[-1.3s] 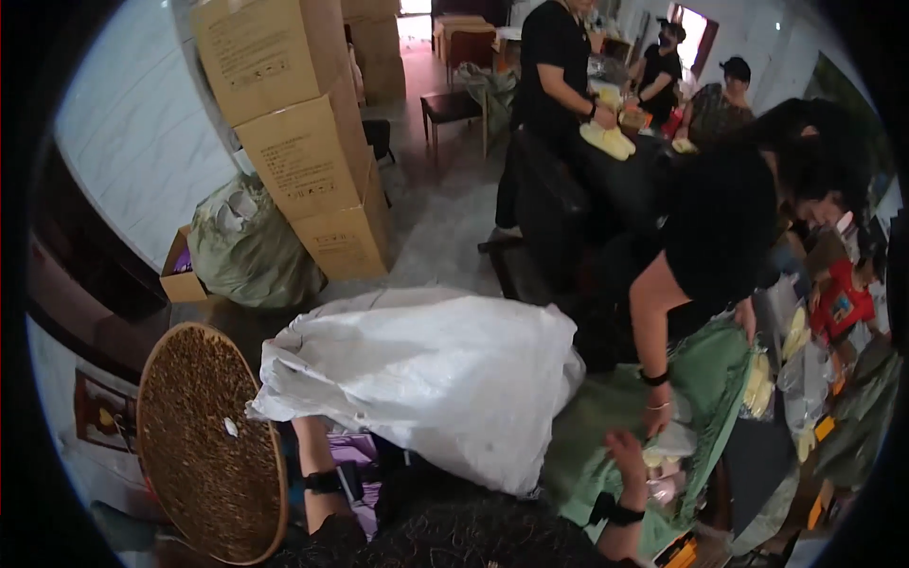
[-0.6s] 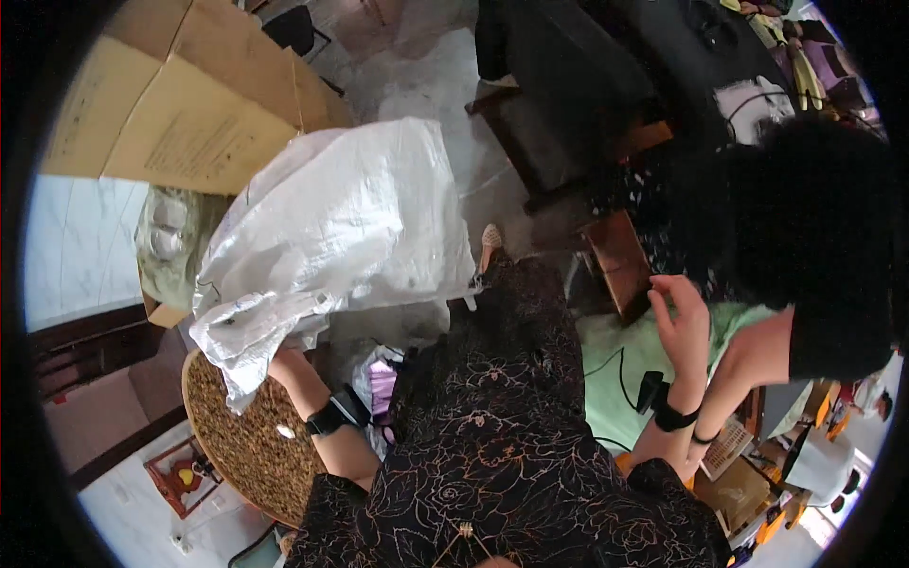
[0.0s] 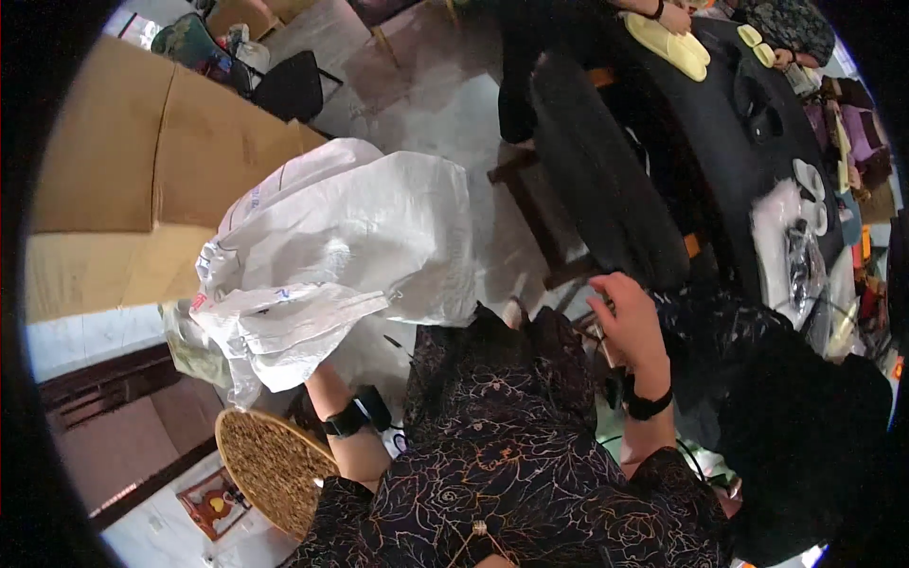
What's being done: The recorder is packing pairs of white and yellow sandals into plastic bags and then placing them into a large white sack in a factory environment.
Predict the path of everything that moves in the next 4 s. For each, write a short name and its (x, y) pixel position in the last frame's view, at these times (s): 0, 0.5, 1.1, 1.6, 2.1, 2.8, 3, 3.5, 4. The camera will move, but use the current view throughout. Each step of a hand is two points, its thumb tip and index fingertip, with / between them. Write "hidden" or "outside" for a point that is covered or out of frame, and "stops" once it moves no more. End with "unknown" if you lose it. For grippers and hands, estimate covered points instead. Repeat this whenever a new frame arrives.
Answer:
large white woven sack: (348, 248) (344, 255) (378, 125) (350, 93) (334, 36) (335, 23) (328, 35) (302, 35) (314, 20)
left hand: (329, 412)/(316, 397) (352, 304)/(328, 279) (344, 172)/(335, 157) (301, 90)/(303, 91) (280, 49)/(290, 50) (283, 40)/(292, 39) (283, 51)/(293, 52) (266, 62)/(274, 60) (277, 46)/(292, 45)
right hand: (594, 301)/(596, 285) (552, 305)/(556, 282) (509, 165)/(524, 126) (453, 66)/(462, 70) (426, 1)/(431, 3) outside (385, 6)/(389, 8) (335, 14)/(337, 15) outside

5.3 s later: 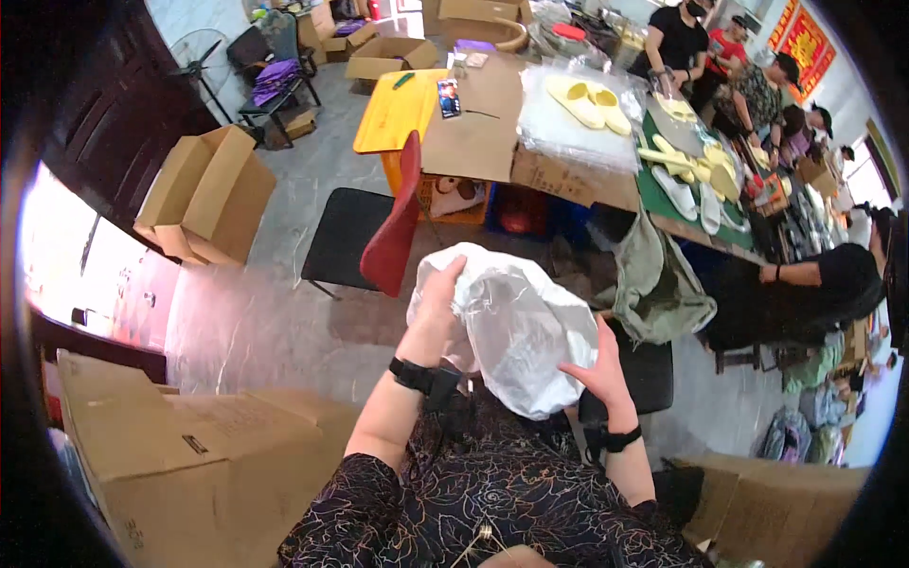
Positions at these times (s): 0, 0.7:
large white woven sack: (511, 324) (548, 283)
left hand: (462, 257)/(472, 257) (519, 316)/(487, 272)
right hand: (562, 368)/(601, 317) (608, 257)/(593, 250)

